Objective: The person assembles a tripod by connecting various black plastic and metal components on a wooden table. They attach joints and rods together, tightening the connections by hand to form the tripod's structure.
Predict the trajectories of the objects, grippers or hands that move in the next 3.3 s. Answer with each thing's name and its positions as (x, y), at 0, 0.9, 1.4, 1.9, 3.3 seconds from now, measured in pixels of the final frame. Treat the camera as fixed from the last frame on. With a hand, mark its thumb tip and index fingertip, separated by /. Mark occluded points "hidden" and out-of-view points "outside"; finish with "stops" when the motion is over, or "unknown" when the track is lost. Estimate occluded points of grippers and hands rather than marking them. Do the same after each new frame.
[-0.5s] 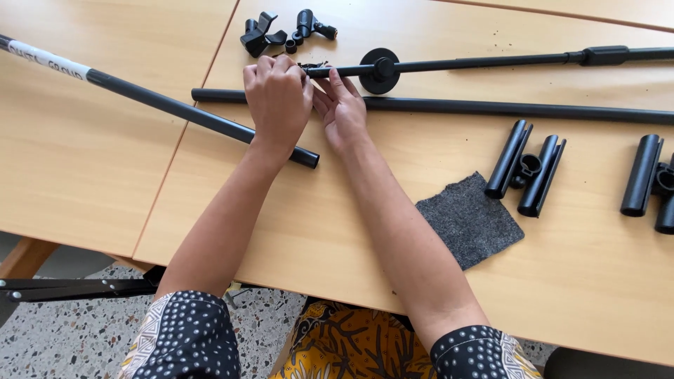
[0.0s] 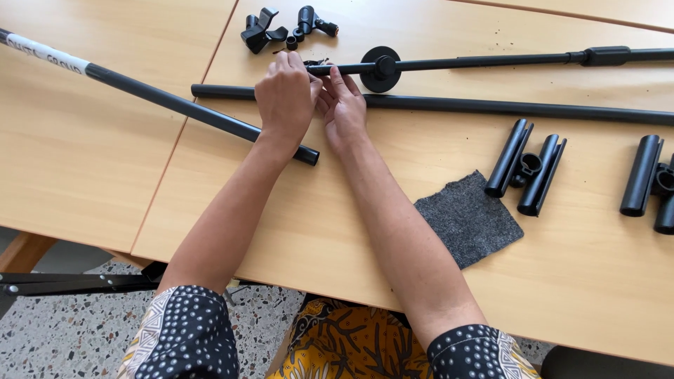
left hand: (318, 80)/(296, 69) (304, 76)/(295, 87) (308, 83)/(297, 84) (310, 87)/(301, 82) (313, 92)/(300, 83)

